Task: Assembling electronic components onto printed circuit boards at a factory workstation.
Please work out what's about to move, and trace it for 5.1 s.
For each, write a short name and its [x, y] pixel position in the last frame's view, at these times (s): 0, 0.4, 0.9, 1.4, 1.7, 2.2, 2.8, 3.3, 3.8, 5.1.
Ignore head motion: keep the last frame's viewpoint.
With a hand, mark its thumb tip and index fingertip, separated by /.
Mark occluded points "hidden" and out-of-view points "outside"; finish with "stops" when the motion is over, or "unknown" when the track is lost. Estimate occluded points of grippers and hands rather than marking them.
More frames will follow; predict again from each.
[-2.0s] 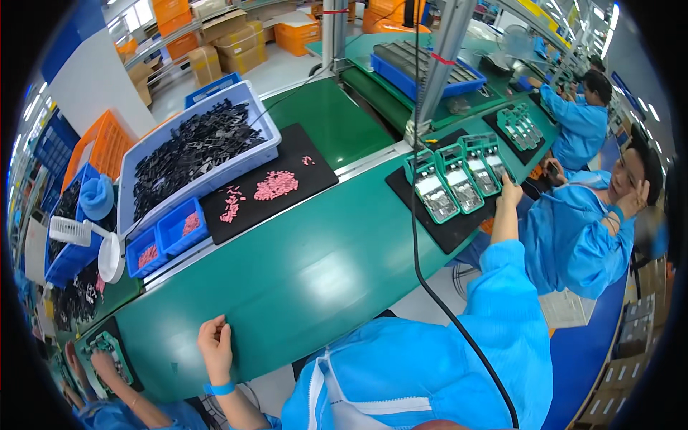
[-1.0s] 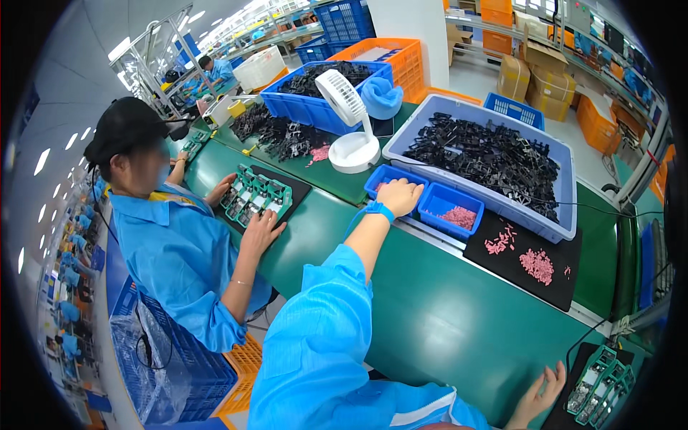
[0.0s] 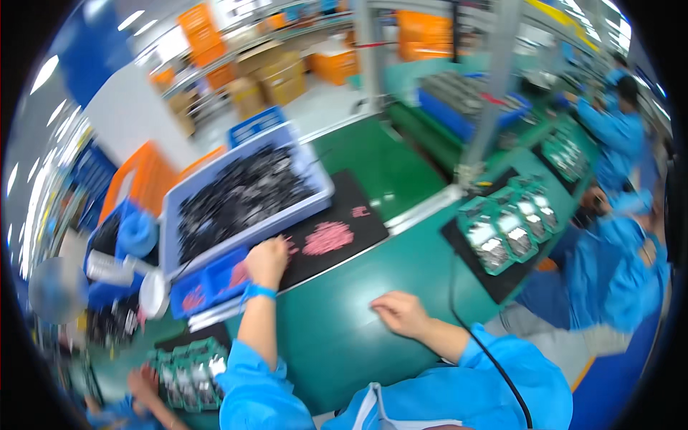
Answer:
black tray of four green circuit board housings: [191, 373] [191, 373] [191, 373] [191, 373] [191, 373] [191, 373] [191, 373] [212, 361] [231, 372] [343, 344]
left hand: [276, 239]/[273, 251] [269, 242]/[266, 243] [263, 233]/[258, 237] [259, 230]/[252, 232] [253, 228]/[249, 230] [207, 406]/[242, 416] [138, 421]/[150, 421] [170, 368]/[167, 377] [186, 378]/[184, 384] outside
right hand: [379, 309]/[373, 306] [361, 311]/[356, 307] [354, 310]/[351, 307] [353, 309]/[351, 306] [353, 308]/[350, 305] [351, 307]/[347, 304] [303, 377]/[290, 356] [262, 395]/[265, 376] [293, 388]/[290, 379] [334, 245]/[337, 241]

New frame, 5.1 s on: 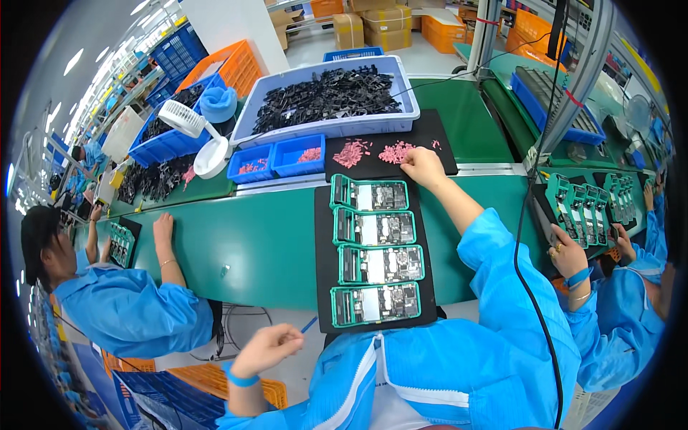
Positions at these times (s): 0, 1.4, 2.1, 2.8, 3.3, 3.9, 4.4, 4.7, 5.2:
left hand: [303, 343]/[303, 340] [391, 166]/[389, 165] [387, 171]/[384, 168] [386, 171]/[385, 171] [388, 170]/[386, 170] [383, 182]/[381, 181] [384, 187]/[383, 187] [383, 187]/[381, 187] [386, 189]/[387, 188]
right hand: [403, 166]/[406, 165] [416, 173]/[418, 173] [416, 173]/[417, 173] [422, 198]/[424, 198] [418, 207]/[419, 207] stops

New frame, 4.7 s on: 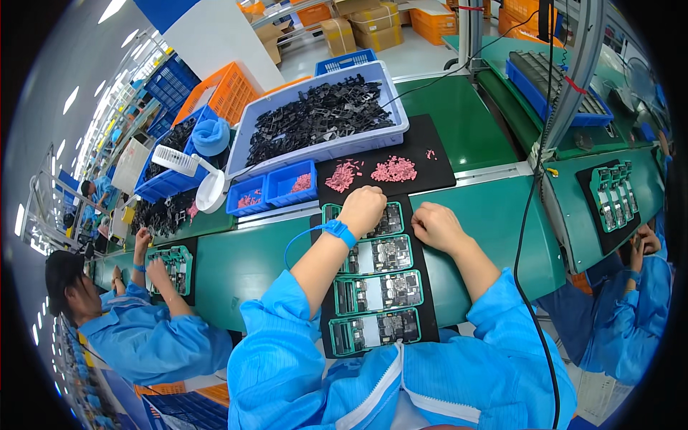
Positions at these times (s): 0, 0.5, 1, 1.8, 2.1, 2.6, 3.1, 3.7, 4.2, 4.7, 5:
left hand: [379, 207]/[378, 207] [383, 209]/[384, 208] [380, 213]/[384, 209] [381, 213]/[385, 210] [369, 194]/[372, 191] [396, 181]/[395, 179] [387, 186]/[385, 185] [389, 188]/[388, 185] [386, 188]/[387, 187] [385, 240]/[382, 237] [391, 259]/[390, 257]
right hand: [418, 225]/[419, 225] [417, 223]/[419, 222] [408, 230]/[409, 229] [405, 245]/[406, 244] [409, 222]/[408, 220] [409, 182]/[412, 181] [417, 211]/[420, 210] [415, 218]/[417, 216] [415, 218]/[416, 217] [414, 214]/[416, 212] [417, 226]/[419, 224]

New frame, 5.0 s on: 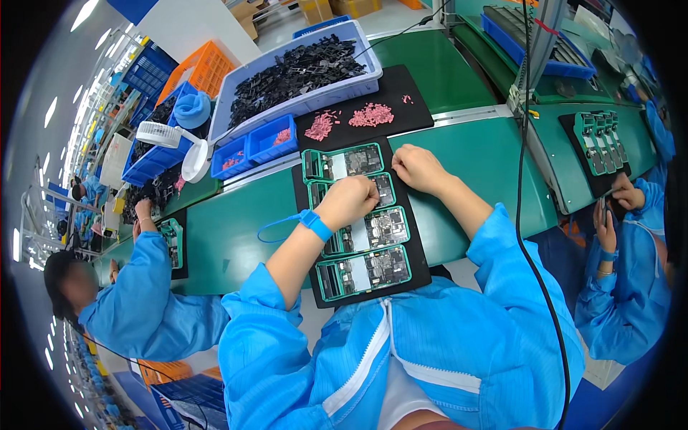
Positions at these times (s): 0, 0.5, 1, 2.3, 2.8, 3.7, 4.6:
left hand: [374, 200]/[373, 199] [355, 157]/[353, 157] [351, 118]/[349, 119] [269, 284]/[267, 279] [282, 174]/[281, 167] [326, 140]/[321, 139] [349, 183]/[349, 183]
right hand: [397, 167]/[399, 166] [388, 137]/[390, 137] [383, 172]/[384, 170] [383, 179]/[383, 177] [366, 149]/[363, 150] [368, 146]/[371, 145] [372, 166]/[370, 164]

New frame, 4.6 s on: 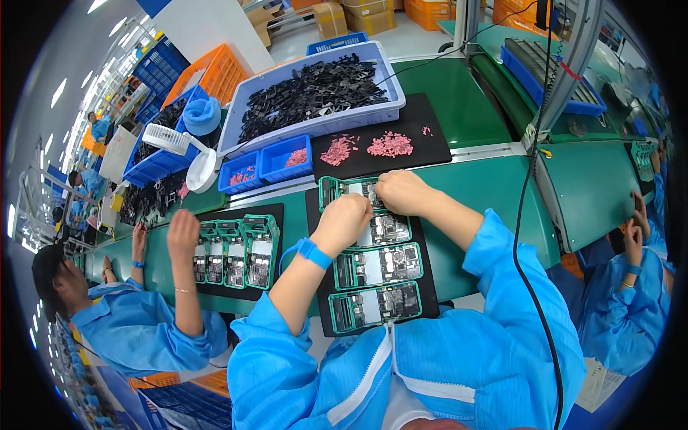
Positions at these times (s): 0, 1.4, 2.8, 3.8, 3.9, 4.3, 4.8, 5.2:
black tray of four green circuit board housings: [370, 249] [370, 249] [403, 250] [548, 197] [548, 196] [551, 198] [598, 190] [598, 190]
black tray of four green circuit board housings: [234, 253] [234, 253] [261, 257] [298, 248] [311, 251] [356, 256] [381, 253] [392, 248]
left hand: [366, 214]/[365, 215] [387, 231]/[387, 229] [213, 253]/[188, 258] [247, 262]/[231, 266] [256, 280]/[242, 282] [338, 334]/[339, 317] [376, 336]/[373, 318] [350, 348]/[356, 336]
right hand: [388, 198]/[386, 195] [404, 204]/[393, 200] [430, 189]/[433, 175] [588, 205]/[591, 213] [589, 203]/[597, 208] [549, 197]/[569, 183] [419, 193]/[418, 177] [362, 149]/[364, 146]

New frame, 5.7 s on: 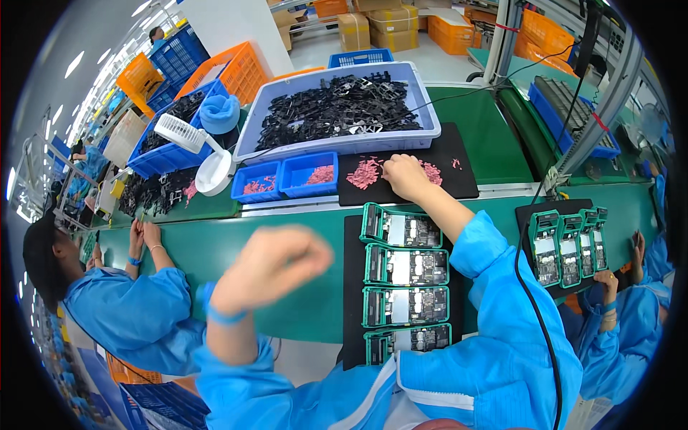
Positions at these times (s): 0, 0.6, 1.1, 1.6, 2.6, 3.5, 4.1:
left hand: [323, 264]/[325, 258] [378, 179]/[378, 177] [384, 185]/[383, 184] [410, 210]/[407, 208] [416, 236]/[418, 234] [412, 240]/[421, 239] [412, 230]/[417, 229]
right hand: [389, 178]/[389, 176] [396, 185]/[393, 184] [411, 189]/[413, 187] [448, 232]/[452, 231] [448, 233]/[450, 233] [436, 273]/[439, 272] [448, 276]/[433, 273]

